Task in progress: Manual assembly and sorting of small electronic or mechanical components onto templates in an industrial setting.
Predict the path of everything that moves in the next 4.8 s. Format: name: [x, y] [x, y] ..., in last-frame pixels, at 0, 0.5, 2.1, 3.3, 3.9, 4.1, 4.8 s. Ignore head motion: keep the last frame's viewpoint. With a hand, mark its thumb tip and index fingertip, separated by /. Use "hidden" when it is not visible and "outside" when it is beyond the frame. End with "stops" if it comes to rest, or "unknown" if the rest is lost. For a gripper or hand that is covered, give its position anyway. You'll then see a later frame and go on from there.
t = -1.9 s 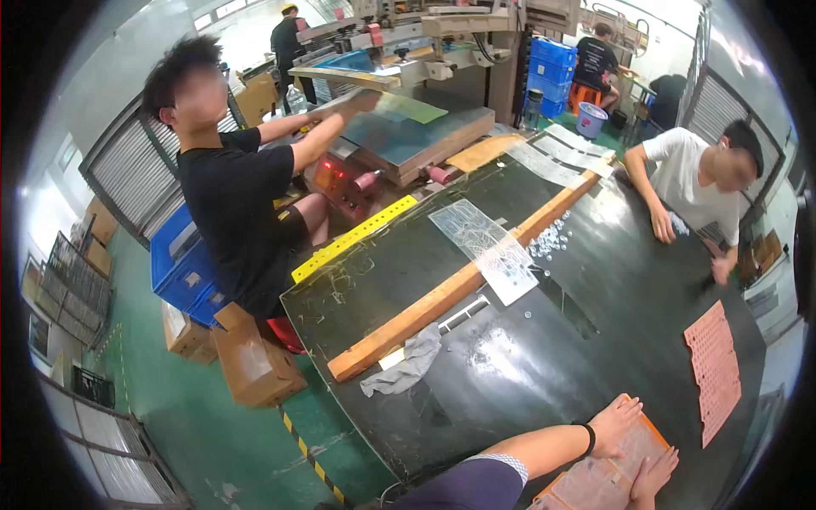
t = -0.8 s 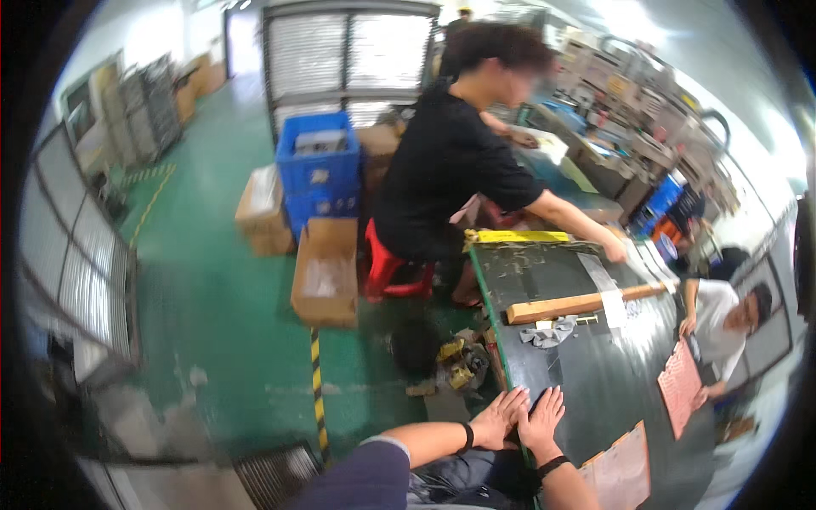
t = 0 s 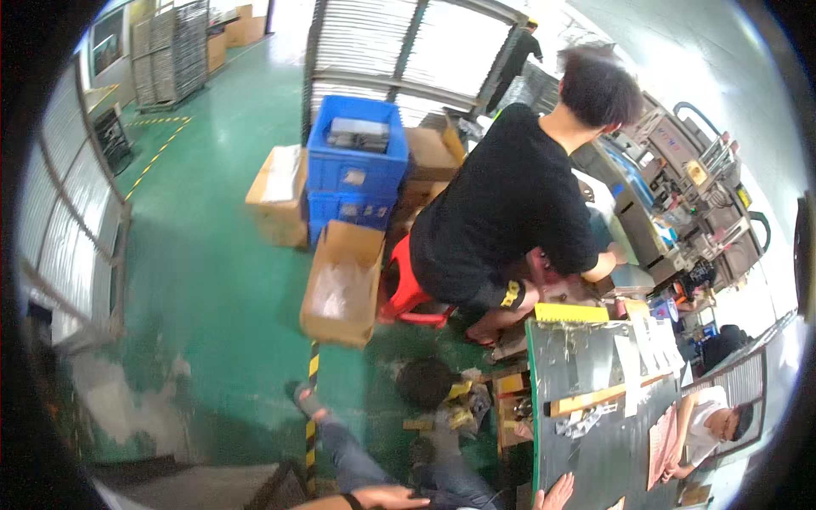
left hand: [422, 504]/[416, 496] [279, 442]/[292, 446] [228, 98]/[231, 102] [366, 23]/[365, 26] [397, 27]/[395, 28] [408, 27]/[407, 29] [452, 33]/[451, 37]
right hand: [536, 492]/[565, 474] [465, 431]/[476, 434] [288, 126]/[292, 134] [355, 103]/[350, 108] [368, 97]/[362, 101] [367, 120]/[364, 124] [445, 112]/[442, 117]

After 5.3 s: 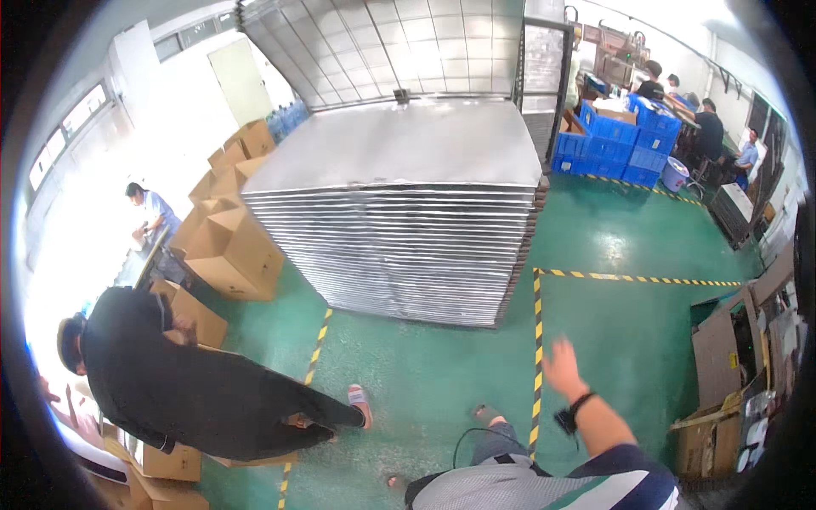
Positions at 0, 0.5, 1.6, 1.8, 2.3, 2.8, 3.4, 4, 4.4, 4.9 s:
gray hinged drying rack shelf: [398, 145] [403, 145] [451, 62] [439, 61] [364, 70] stops
left hand: outside outside outside/[495, 504] outside/[498, 493] [481, 463]/[477, 471] [554, 421]/[544, 445] [543, 415]/[544, 438] [540, 414]/[542, 437] [528, 421]/[527, 441] [527, 434]/[520, 454]
right hand: [540, 360]/[550, 344] [505, 176]/[499, 164] [482, 52]/[482, 24] [472, 92]/[469, 63] [477, 337]/[454, 319] [426, 306]/[408, 290] [418, 305]/[404, 287] [433, 289]/[413, 289] [436, 266]/[411, 269] [446, 282]/[425, 282]

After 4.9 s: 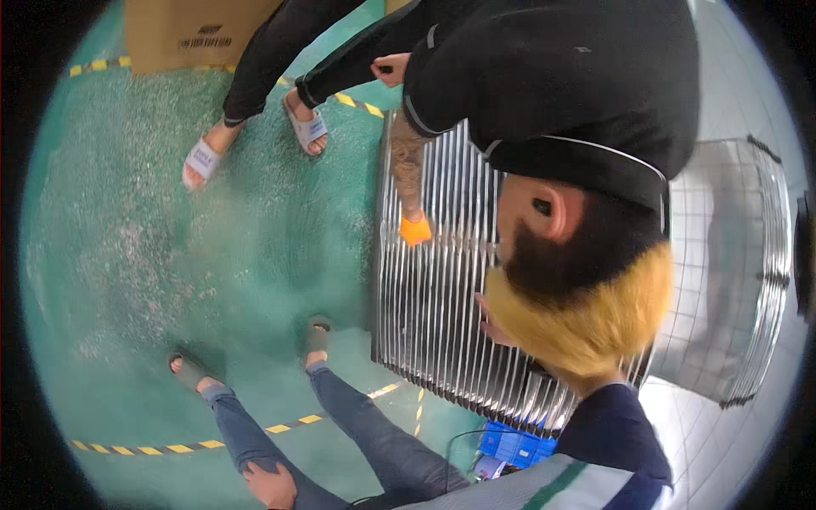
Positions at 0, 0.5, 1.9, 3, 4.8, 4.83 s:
left hand: [283, 466]/[247, 461] [302, 473]/[271, 476] [301, 468]/[271, 470] unknown
right hand: [468, 307]/[467, 277] [409, 274]/[427, 248] [378, 305]/[389, 285] [317, 327]/[330, 326] unknown

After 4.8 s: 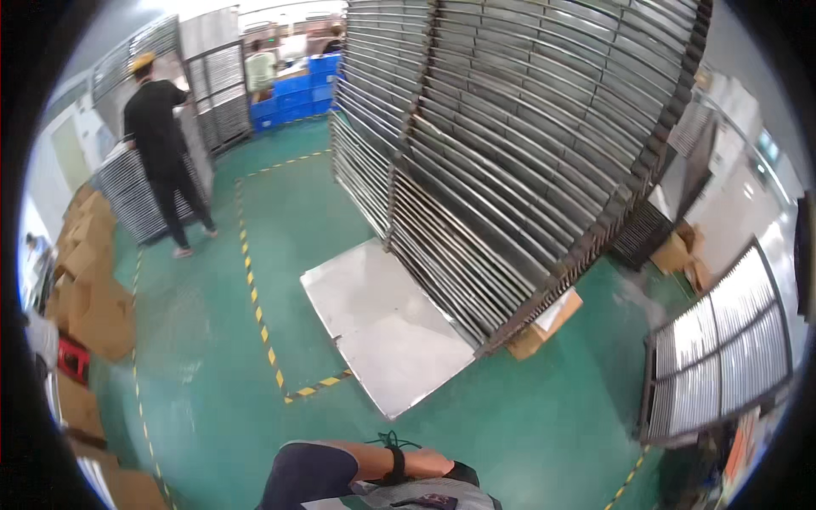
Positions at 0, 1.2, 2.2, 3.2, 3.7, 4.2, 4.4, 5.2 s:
left hand: [450, 471]/[439, 472] [558, 302]/[554, 302] [551, 194]/[546, 196] [513, 158]/[509, 161] [512, 158]/[511, 159] [504, 160]/[503, 161] [504, 162]/[501, 163] [529, 149]/[519, 145]
right hand: outside [591, 346]/[591, 350] [570, 221]/[570, 226] [550, 164]/[551, 167] [551, 145]/[553, 147] [537, 145]/[537, 145] [534, 146]/[535, 145] [528, 147]/[526, 141]

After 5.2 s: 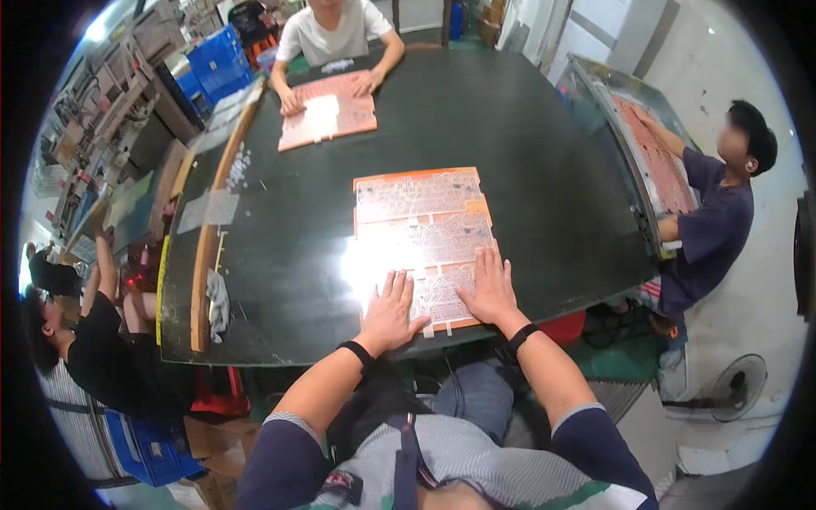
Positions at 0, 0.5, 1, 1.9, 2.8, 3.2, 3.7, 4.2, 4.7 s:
orange perforated template board: [425, 249] [436, 264] [436, 267] [470, 280] [468, 283] [482, 276] stops
clear keyboard membrane sheet with white domes: [418, 196] [418, 196] [418, 196] [418, 196] [418, 196] [418, 196] [469, 220] [470, 215] [608, 191]
left hand: [428, 323]/[409, 284] [441, 341]/[418, 297] [449, 346]/[432, 299] [487, 295]/[472, 250] [496, 252]/[478, 213] [429, 229]/[399, 198] [397, 284]/[377, 254] [408, 285]/[385, 254] [396, 281]/[377, 251]
right hand: [460, 290]/[485, 254] [471, 310]/[498, 277] [487, 315]/[513, 281] [495, 280]/[521, 248] [497, 238]/[524, 214] [500, 230]/[526, 208] [422, 219]/[436, 212] [464, 191]/[471, 193] [650, 162]/[639, 129]

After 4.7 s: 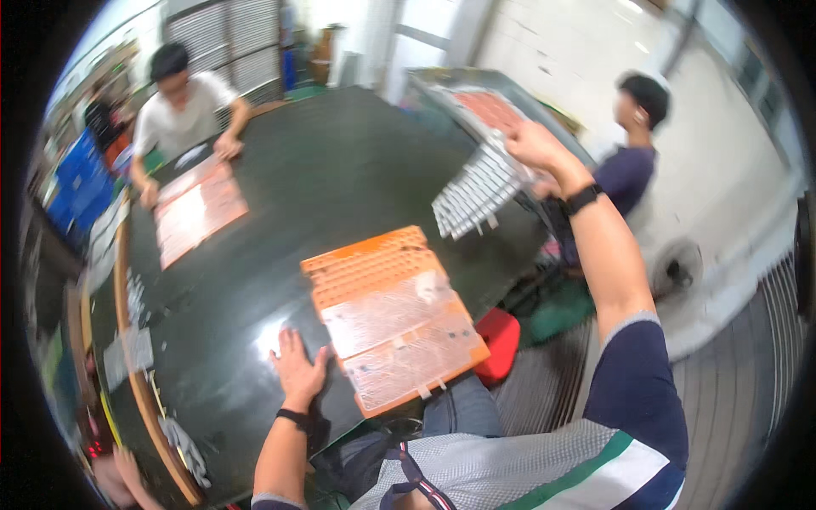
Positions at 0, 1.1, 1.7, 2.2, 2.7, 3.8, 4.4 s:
clear keyboard membrane sheet with white domes: [481, 189] [657, 345] [628, 392] [649, 385] hidden hidden [651, 389]
clear keyboard membrane sheet with white domes: [388, 312] [388, 312] [388, 312] [388, 312] [388, 312] [434, 267] [581, 224]
left hand: [322, 353]/[290, 334] [472, 402]/[484, 379] [460, 397]/[464, 389] [482, 404]/[487, 401] [489, 451]/[489, 446] [454, 477]/[458, 464] [515, 426]/[493, 425]
right hand: [511, 146]/[492, 120] [663, 353]/[656, 357] [610, 429]/[607, 427] [631, 419]/[629, 416] [613, 347]/[611, 345] [450, 239]/[453, 246] [610, 183]/[619, 189]

